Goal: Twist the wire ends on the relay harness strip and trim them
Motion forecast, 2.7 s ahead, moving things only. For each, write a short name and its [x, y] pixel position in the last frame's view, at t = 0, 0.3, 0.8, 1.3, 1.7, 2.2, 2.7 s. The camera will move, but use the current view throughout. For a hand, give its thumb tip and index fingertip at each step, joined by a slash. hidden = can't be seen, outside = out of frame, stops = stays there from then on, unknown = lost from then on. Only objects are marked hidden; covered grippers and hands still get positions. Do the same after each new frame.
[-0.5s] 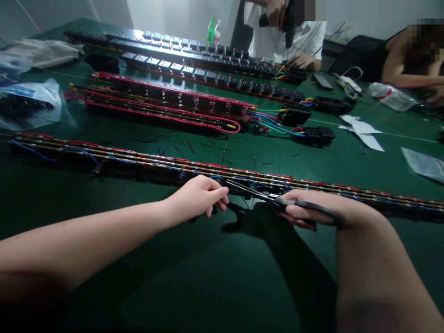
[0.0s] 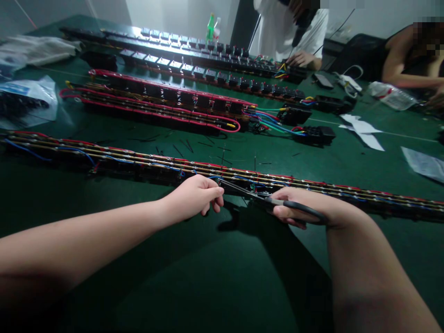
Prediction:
black-handled scissors: [273, 202] [272, 201] [272, 205] [267, 187] [255, 187] [248, 186] [306, 174]
left hand: [223, 190]/[221, 206] [223, 191]/[221, 207] [226, 200]/[220, 217] [222, 147]/[214, 153] [231, 155]/[224, 159] [235, 158]/[228, 162] [226, 141]/[222, 146]
right hand: [265, 216]/[287, 218] [264, 218]/[288, 216] [265, 223]/[292, 220] [254, 198]/[275, 193] [242, 200]/[265, 192] [235, 195]/[260, 187] [286, 181]/[310, 188]

